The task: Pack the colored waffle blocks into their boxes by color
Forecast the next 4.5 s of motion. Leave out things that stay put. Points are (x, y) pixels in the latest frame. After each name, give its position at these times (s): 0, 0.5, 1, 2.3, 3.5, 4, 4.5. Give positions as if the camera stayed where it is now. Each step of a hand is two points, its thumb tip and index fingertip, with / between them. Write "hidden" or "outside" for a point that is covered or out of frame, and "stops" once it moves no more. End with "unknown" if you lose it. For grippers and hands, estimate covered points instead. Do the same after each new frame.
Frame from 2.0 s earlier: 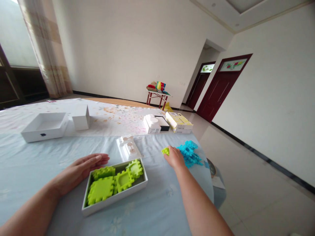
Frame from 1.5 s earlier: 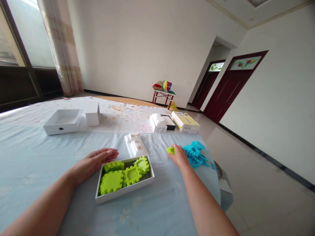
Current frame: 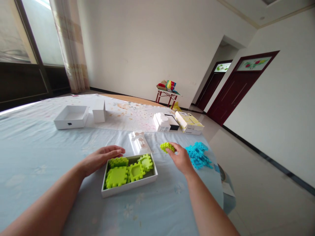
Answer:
small stack of green waffle blocks: (167, 147) (134, 159) (131, 161) (137, 167) (138, 170) (132, 175) (132, 175)
left hand: (122, 152)/(125, 153) (125, 161)/(129, 160) (124, 163)/(129, 160) (130, 161)/(132, 160) (132, 158)/(135, 159) (132, 163)/(135, 162) (116, 140)/(119, 142)
right hand: (167, 150)/(166, 144) (134, 160)/(132, 154) (134, 165)/(128, 157) (144, 157)/(143, 156) (145, 174)/(143, 169) (147, 161)/(144, 159) (154, 159)/(152, 156)

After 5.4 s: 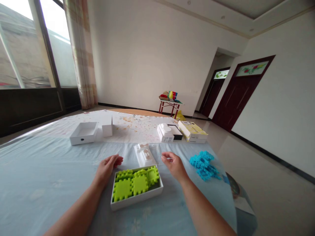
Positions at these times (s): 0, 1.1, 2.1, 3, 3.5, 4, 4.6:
white box holding green blocks: (136, 187) (136, 187) (136, 187) (139, 198) (138, 196) (138, 197) (134, 195)
white molded lid with brown patches: (145, 155) (138, 171) (137, 181) (138, 179) (138, 179) stops
left hand: (120, 154)/(123, 158) (114, 154)/(120, 158) (122, 156)/(125, 161) (116, 198)/(125, 169) (115, 199)/(122, 170) (118, 197)/(123, 170) (112, 197)/(120, 170)
right hand: (161, 157)/(161, 154) (154, 173)/(149, 162) (155, 181)/(148, 171) (152, 186)/(148, 162) (151, 189)/(147, 167) (151, 189)/(147, 166) (154, 202)/(147, 165)

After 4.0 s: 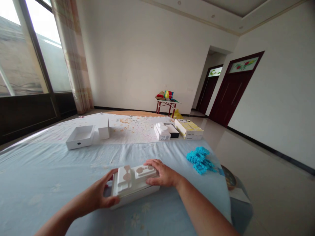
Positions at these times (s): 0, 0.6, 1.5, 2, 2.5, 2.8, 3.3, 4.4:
white box holding green blocks: (136, 195) (133, 195) (138, 196) (138, 196) (138, 196) (140, 198) (138, 196) (154, 142)
white molded lid with brown patches: (135, 178) (134, 178) (136, 181) (136, 181) (136, 181) (137, 182) (137, 180) (152, 132)
right hand: (149, 187)/(144, 165) (151, 198)/(144, 164) (161, 131)/(167, 127) (163, 129)/(168, 128) (160, 130)/(166, 125) (152, 165)/(146, 145) (157, 194)/(145, 165) (146, 141)/(158, 132)

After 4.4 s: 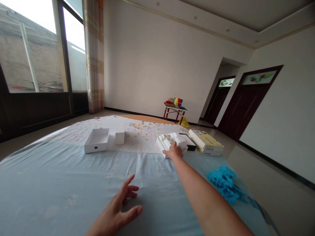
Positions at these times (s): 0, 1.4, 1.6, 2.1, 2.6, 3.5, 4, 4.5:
white box holding green blocks: (170, 152) (168, 152) (168, 153) (167, 152) (166, 149) (167, 149) (167, 146) (166, 146)
left hand: (137, 205)/(134, 177) (140, 203)/(141, 190) (140, 203)/(142, 191) stops
right hand: (164, 152)/(175, 143) (166, 151)/(171, 142) (165, 152)/(172, 138) (166, 153)/(170, 142) (165, 151)/(169, 140) (166, 147)/(169, 139) (163, 153)/(161, 155) (162, 152)/(160, 154)

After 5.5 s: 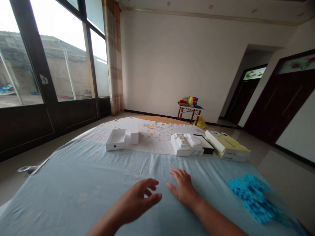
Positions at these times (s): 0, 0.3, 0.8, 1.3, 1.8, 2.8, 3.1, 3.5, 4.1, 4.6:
white box with brown interior: (135, 135) (135, 135) (135, 135) (138, 129) (154, 171) (164, 187) (181, 165) (179, 162) stops
white box with dark logo: (116, 140) (116, 140) (116, 140) (116, 140) (116, 140) (118, 146) (131, 168) (172, 208) (182, 201) (181, 198)
left hand: (160, 193)/(160, 184) (147, 138)/(141, 132) (134, 134)/(130, 128) (139, 134)/(139, 132) (131, 163)/(135, 160) (114, 162)/(115, 162) (113, 196)/(118, 191) (145, 227)/(152, 226) (164, 217)/(155, 181) (166, 207)/(159, 173)
right hand: (170, 183)/(170, 173) (172, 183)/(171, 175) (172, 182)/(170, 175) (171, 182)/(169, 175) (180, 175)/(178, 169) (183, 174)/(182, 179) (198, 166)/(197, 169) (203, 171)/(195, 174) (203, 192)/(196, 184) (219, 181)/(213, 180)

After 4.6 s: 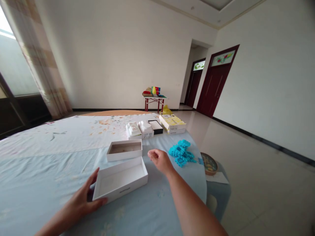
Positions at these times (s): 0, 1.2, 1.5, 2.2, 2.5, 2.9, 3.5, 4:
white box with dark logo: (121, 180) (121, 181) (121, 181) (120, 181) (120, 181) (119, 182) (118, 187) (118, 188)
handful of blue waffle blocks: hidden (173, 151) (163, 149) (155, 162) (155, 162) (154, 162) (114, 183) (112, 186)
left hand: (103, 194)/(99, 168) (102, 201)/(98, 170) (102, 200)/(99, 170) (102, 200)/(97, 170) (102, 200)/(98, 170) (102, 201)/(98, 170) (100, 208)/(97, 171) (100, 208)/(97, 171)
right hand: (150, 154)/(149, 155) (170, 153)/(174, 145) (161, 154)/(163, 143) (153, 170)/(154, 153) (154, 168)/(155, 154) (154, 167)/(154, 154) (114, 194)/(108, 175) (114, 197)/(106, 177)

